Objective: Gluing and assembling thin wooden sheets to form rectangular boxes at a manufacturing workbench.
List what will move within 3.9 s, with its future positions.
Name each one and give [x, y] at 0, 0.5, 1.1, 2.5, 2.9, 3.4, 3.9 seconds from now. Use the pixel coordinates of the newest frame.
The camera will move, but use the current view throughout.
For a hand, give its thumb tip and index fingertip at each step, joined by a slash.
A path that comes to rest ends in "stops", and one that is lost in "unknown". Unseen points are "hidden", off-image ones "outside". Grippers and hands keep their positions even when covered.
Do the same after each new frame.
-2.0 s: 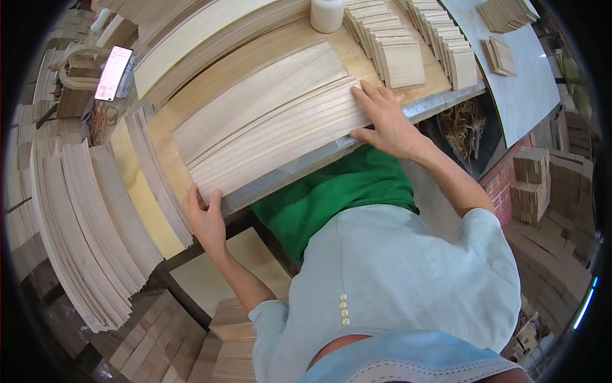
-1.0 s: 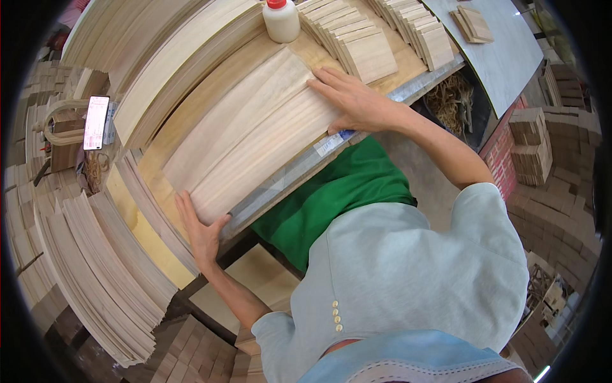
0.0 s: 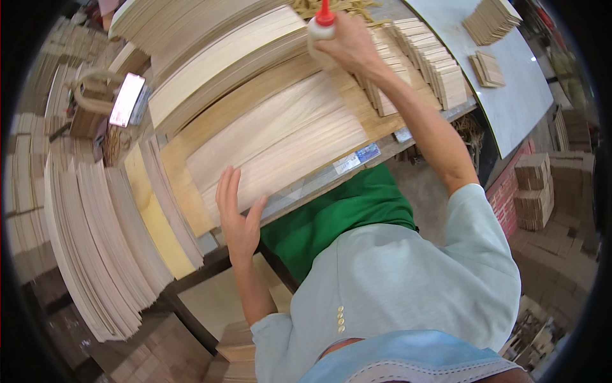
white glue bottle with red nozzle: [323, 38] [280, 140] [284, 121] [187, 117] [196, 109] [269, 64] [333, 39]
left hand: [263, 196]/[238, 169] [314, 153]/[272, 125] [292, 132]/[264, 109] [266, 207]/[240, 164] [265, 207]/[240, 165] [261, 210]/[238, 165] [258, 210]/[235, 165]
right hand: [318, 48]/[325, 25] [294, 163]/[266, 116] [310, 115]/[295, 101] [184, 122]/[186, 100] [194, 117]/[195, 89] [270, 75]/[271, 44] [334, 43]/[332, 16]

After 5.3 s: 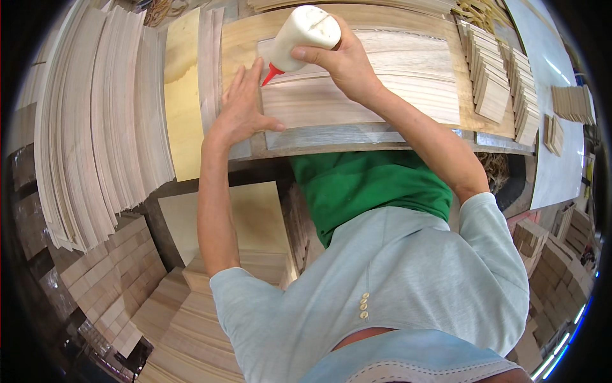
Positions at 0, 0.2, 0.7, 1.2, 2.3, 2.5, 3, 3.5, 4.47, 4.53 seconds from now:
white glue bottle with red nozzle: [303, 38] [303, 43] [410, 43] [490, 71] [501, 62] [496, 57] [495, 54] [494, 55] [500, 79] [500, 80]
right hand: [292, 52]/[303, 20] [293, 61]/[304, 23] [404, 54]/[410, 22] [486, 80]/[496, 55] [508, 61]/[512, 58] [504, 55]/[511, 55] [501, 51]/[512, 51] [503, 48]/[518, 51] [507, 75]/[519, 78] [507, 78]/[520, 81]

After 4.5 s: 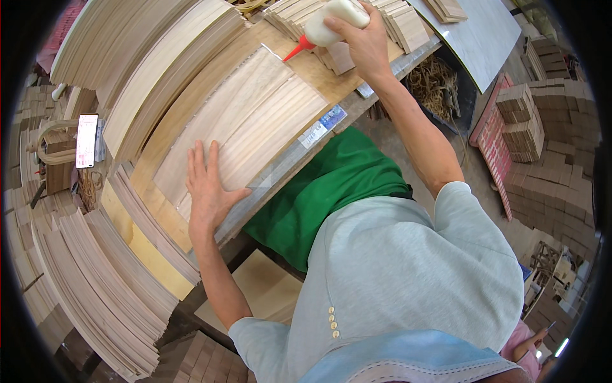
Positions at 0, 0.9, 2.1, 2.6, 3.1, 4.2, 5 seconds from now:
white glue bottle with red nozzle: [331, 24] [373, 54] [144, 200] [153, 221] [142, 199] [126, 169] [221, 18]
right hand: [331, 16]/[351, 1] [372, 54]/[387, 35] [142, 207]/[123, 181] [160, 232]/[135, 216] [145, 210]/[123, 190] [120, 171]/[102, 151] [219, 16]/outside

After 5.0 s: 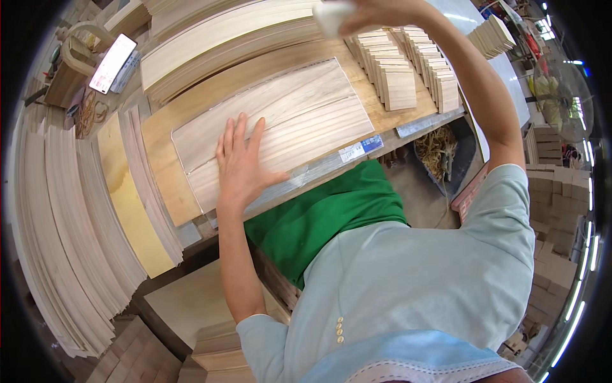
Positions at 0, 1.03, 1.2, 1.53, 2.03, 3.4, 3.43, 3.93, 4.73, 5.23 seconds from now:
white glue bottle with red nozzle: [333, 17] [336, 45] [335, 45] [341, 41] stops
long thin yellow wooden sheet: [127, 198] [127, 198] [127, 198] [123, 182] [125, 177] [273, 112] [272, 113] [269, 117] [267, 120] [279, 118]
right hand: [340, 15]/outside [344, 33]/[339, 32] [334, 30]/[325, 23] [357, 88]/[344, 68] [367, 92]/[358, 76] [356, 89]/[352, 80] [355, 90]/[352, 80] [358, 90]/[356, 83] [363, 91]/[362, 82] [357, 99]/[355, 85]

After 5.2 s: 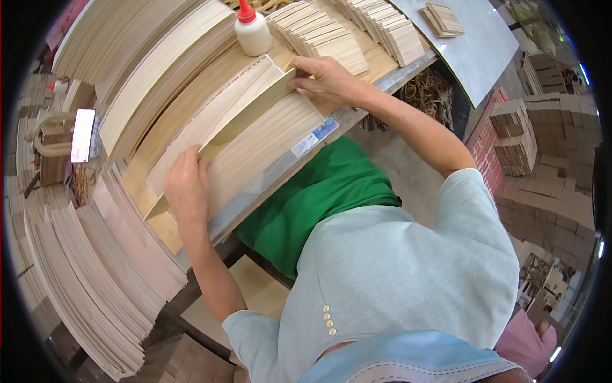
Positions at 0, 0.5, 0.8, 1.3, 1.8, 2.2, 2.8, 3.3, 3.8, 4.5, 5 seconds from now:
small square wooden panel: [343, 55] [343, 56] [340, 75] [321, 85] [312, 88] [316, 94] stops
small square wooden panel: hidden hidden [336, 50] [336, 50] [336, 50] [336, 50] [355, 41] [154, 236] [163, 233] [169, 230] [169, 230]
left hand: [203, 163]/[196, 147] [204, 159]/[199, 150] [204, 158]/[199, 151] [206, 159]/[200, 151] [204, 158]/[198, 149] [206, 162]/[197, 140] [242, 162]/[212, 138] [168, 250]/[153, 249] [165, 238]/[155, 234] [153, 231]/[134, 222] [192, 150]/[178, 119]
right hand: [295, 85]/[290, 71] [345, 65]/[366, 39] [352, 79]/[353, 62] [326, 93]/[326, 69] [315, 102]/[314, 76] [343, 55]/[359, 31] [373, 48]/[368, 40] [335, 74]/[327, 55] [329, 85]/[319, 68] [334, 82]/[323, 67] [376, 70]/[367, 55]

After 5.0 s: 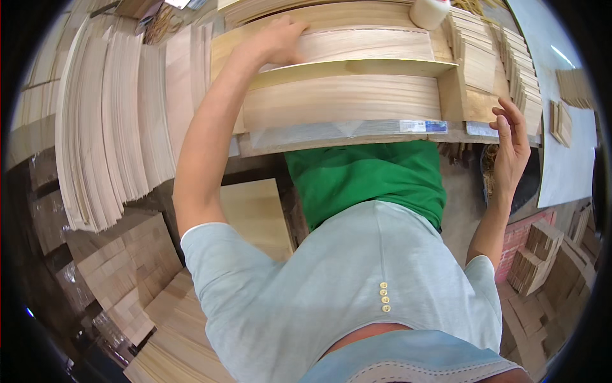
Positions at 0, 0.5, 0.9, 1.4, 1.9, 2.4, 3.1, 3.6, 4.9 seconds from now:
long pale wooden board: [339, 45] [340, 44] [336, 44] [260, 23] [428, 33] [453, 42] [374, 35] [350, 108] [370, 79]
small square wooden panel: [238, 120] [238, 120] [238, 120] [238, 120] [238, 120] [229, 109] [227, 109] hidden hidden
left hand: [301, 60]/[304, 26] [294, 60]/[293, 31] [288, 55]/[286, 33] outside [379, 62]/[342, 14] [247, 129]/[234, 123] [217, 139]/[192, 127] [316, 159]/[330, 87] [295, 131]/[309, 65]
right hand: [502, 117]/[502, 101] [496, 120]/[498, 106] [493, 118]/[493, 104] [508, 110]/[506, 79] [486, 138]/[392, 60] [498, 153]/[422, 76] [467, 148]/[483, 64] [441, 153]/[439, 79] [455, 124]/[450, 58]

